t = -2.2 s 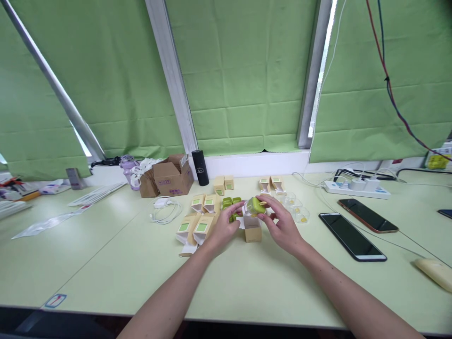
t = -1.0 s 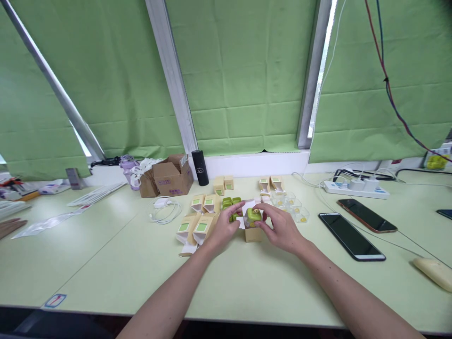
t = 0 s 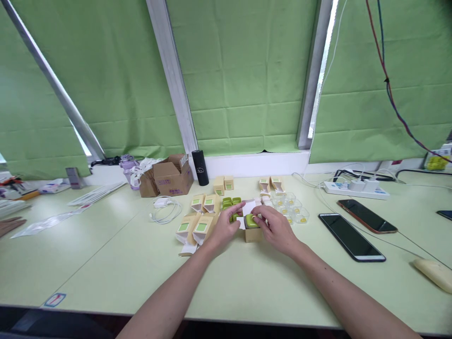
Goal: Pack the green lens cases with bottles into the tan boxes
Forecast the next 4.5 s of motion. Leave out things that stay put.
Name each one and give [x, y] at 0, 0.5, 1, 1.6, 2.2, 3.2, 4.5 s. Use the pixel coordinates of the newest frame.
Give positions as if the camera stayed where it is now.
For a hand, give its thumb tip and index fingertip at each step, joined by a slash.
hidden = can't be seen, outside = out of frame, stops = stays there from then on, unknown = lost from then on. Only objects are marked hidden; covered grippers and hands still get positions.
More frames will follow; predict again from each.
left hand: [239, 225]/[246, 202] [239, 226]/[246, 203] [240, 225]/[246, 202] [239, 221]/[247, 202] [247, 218]/[247, 203] [251, 221]/[245, 205] [250, 221]/[241, 205]
right hand: [257, 217]/[252, 219] [254, 220]/[252, 223] [253, 220]/[250, 225] [268, 210]/[261, 208] [264, 216]/[262, 206] [266, 218]/[263, 206] [254, 219]/[258, 208]

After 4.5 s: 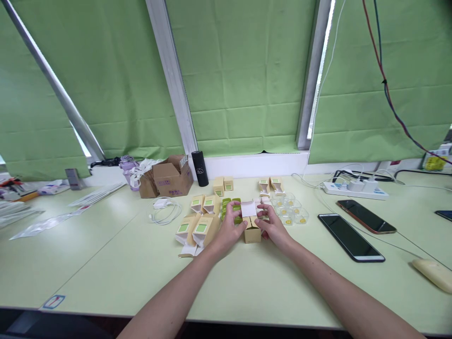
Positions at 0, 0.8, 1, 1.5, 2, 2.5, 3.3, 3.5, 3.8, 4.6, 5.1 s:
left hand: [250, 222]/[241, 206] [250, 221]/[246, 214] [249, 221]/[247, 217] [252, 221]/[246, 220] [251, 221]/[246, 220] [246, 218]/[247, 216] [250, 221]/[250, 215] stops
right hand: [254, 220]/[258, 209] [253, 220]/[256, 211] [254, 220]/[256, 211] [254, 220]/[257, 215] [257, 219]/[258, 215] [257, 224]/[256, 221] [258, 228]/[257, 227] [259, 229]/[257, 227] [259, 231]/[257, 229] [260, 230]/[258, 231] [265, 227]/[258, 218]

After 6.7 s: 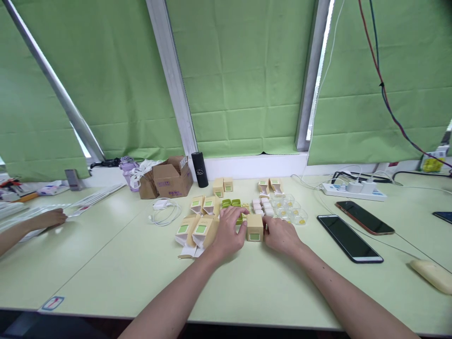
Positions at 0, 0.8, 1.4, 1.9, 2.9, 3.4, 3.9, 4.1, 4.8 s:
small tan box: [255, 228] [257, 224] [231, 188] [232, 191] [229, 186] stops
left hand: [244, 222]/[249, 216] [251, 228]/[263, 216] [229, 190]/[235, 179] [230, 195]/[233, 186] [233, 202]/[233, 190] [234, 201]/[233, 185] [227, 205]/[232, 202] [232, 217]/[233, 221] [230, 227]/[235, 233]

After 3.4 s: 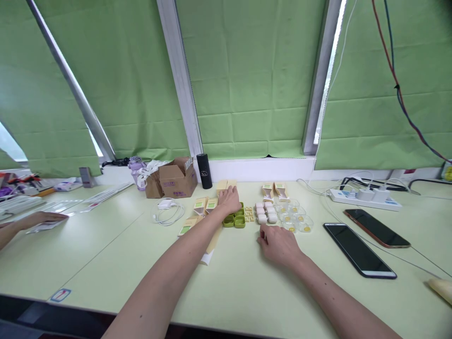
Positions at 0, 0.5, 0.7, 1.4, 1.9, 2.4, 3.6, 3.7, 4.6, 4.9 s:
green lens case base: [239, 222] [239, 222] [239, 222] [242, 225] [250, 226] [255, 222] stops
left hand: [237, 204]/[237, 188] [230, 208]/[235, 205] [235, 221]/[236, 224] [232, 230]/[237, 237] [240, 233]/[246, 239] [247, 227]/[251, 226] [248, 223]/[249, 212] [248, 222]/[248, 212] [245, 219]/[245, 227] [246, 224]/[247, 227]
right hand: [264, 238]/[264, 240] [263, 238]/[264, 241] [263, 239]/[264, 241] [263, 238]/[263, 240] [261, 234]/[257, 219] [259, 230]/[256, 215] [255, 225]/[259, 209] [254, 227]/[259, 209] [255, 227]/[255, 214] [257, 227]/[255, 214]

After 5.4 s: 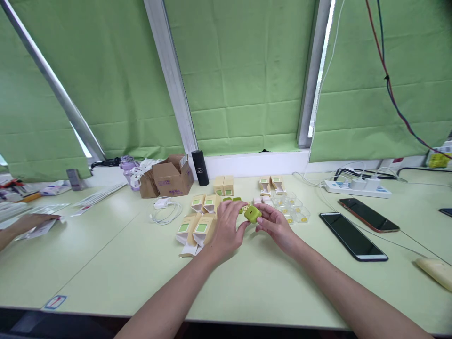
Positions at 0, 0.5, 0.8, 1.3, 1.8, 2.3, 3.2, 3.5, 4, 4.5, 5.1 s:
green lens case base: [252, 214] [244, 210] [239, 206] [241, 207] [241, 206] [239, 205] [245, 211] [246, 212] [247, 212] [249, 214] [249, 218]
small yellow plastic insert: hidden hidden hidden hidden hidden [254, 219] [264, 209] [265, 209] [259, 210] [255, 213] [252, 217]
left hand: [246, 221]/[249, 206] [242, 218]/[245, 204] [240, 214]/[237, 199] [244, 214]/[239, 200] [243, 213]/[237, 200] [243, 213]/[236, 201] [244, 220]/[243, 205] [246, 220]/[244, 205] [246, 221]/[244, 206] [247, 223]/[248, 208] [250, 225]/[252, 211]
right hand: [256, 219]/[253, 208] [257, 216]/[255, 211] [258, 224]/[248, 216] [251, 228]/[248, 223] [255, 225]/[248, 224] [259, 218]/[258, 221] [264, 204]/[265, 212] [265, 204]/[266, 213] [257, 211]/[259, 208] [256, 215]/[256, 213] [257, 217]/[251, 216]

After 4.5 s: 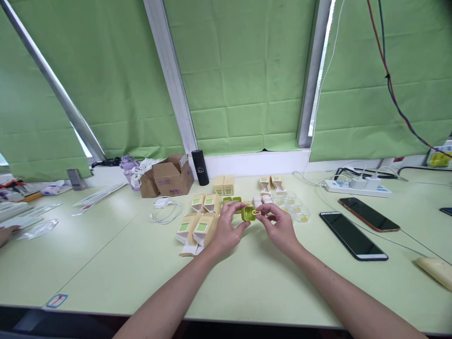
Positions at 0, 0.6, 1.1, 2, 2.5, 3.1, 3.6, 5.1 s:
left hand: [247, 222]/[248, 208] [250, 225]/[252, 211] [250, 226]/[252, 212] [249, 228]/[253, 212] [247, 221]/[248, 206] [244, 214]/[245, 212] [246, 215]/[247, 219] [241, 215]/[242, 209]
right hand: [256, 214]/[256, 213] [257, 217]/[251, 216] [258, 217]/[252, 220] [256, 217]/[252, 222] [260, 220]/[253, 206] stops

